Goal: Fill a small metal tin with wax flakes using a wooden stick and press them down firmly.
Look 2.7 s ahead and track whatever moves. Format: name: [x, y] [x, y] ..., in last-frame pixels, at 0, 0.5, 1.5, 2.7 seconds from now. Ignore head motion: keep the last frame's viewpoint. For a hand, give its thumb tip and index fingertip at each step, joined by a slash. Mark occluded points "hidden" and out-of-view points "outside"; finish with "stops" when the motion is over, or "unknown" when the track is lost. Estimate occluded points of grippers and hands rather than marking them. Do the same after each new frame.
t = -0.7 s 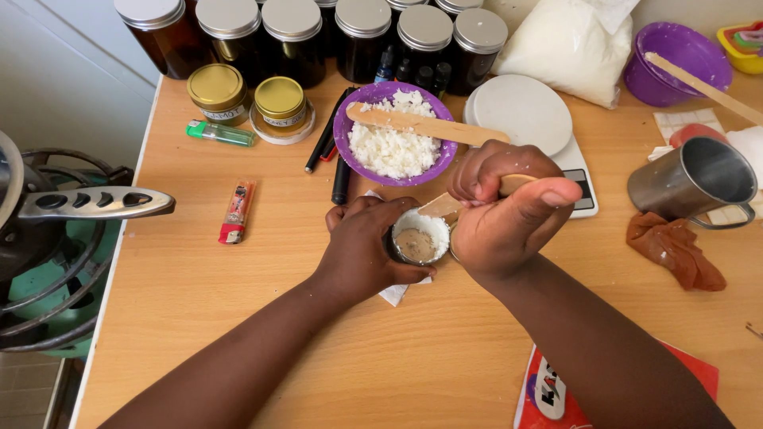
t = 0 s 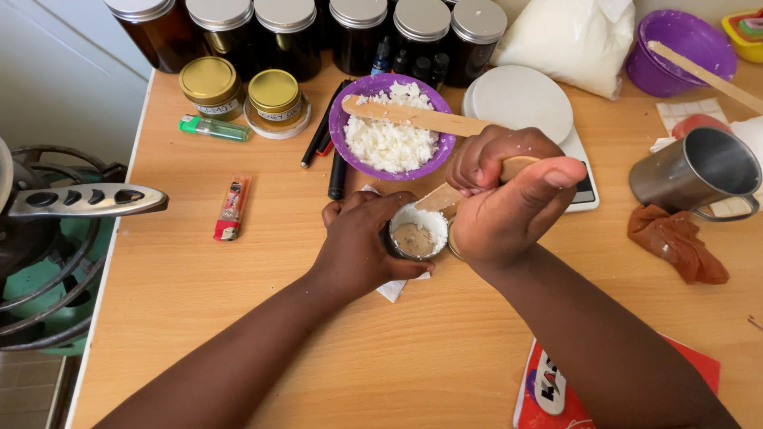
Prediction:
flat wooden stick: [476, 185] [478, 178] [487, 169] [483, 183]
right hand: [574, 173]/[488, 184] [577, 162]/[492, 176] [614, 130]/[518, 168] [606, 156]/[509, 190]

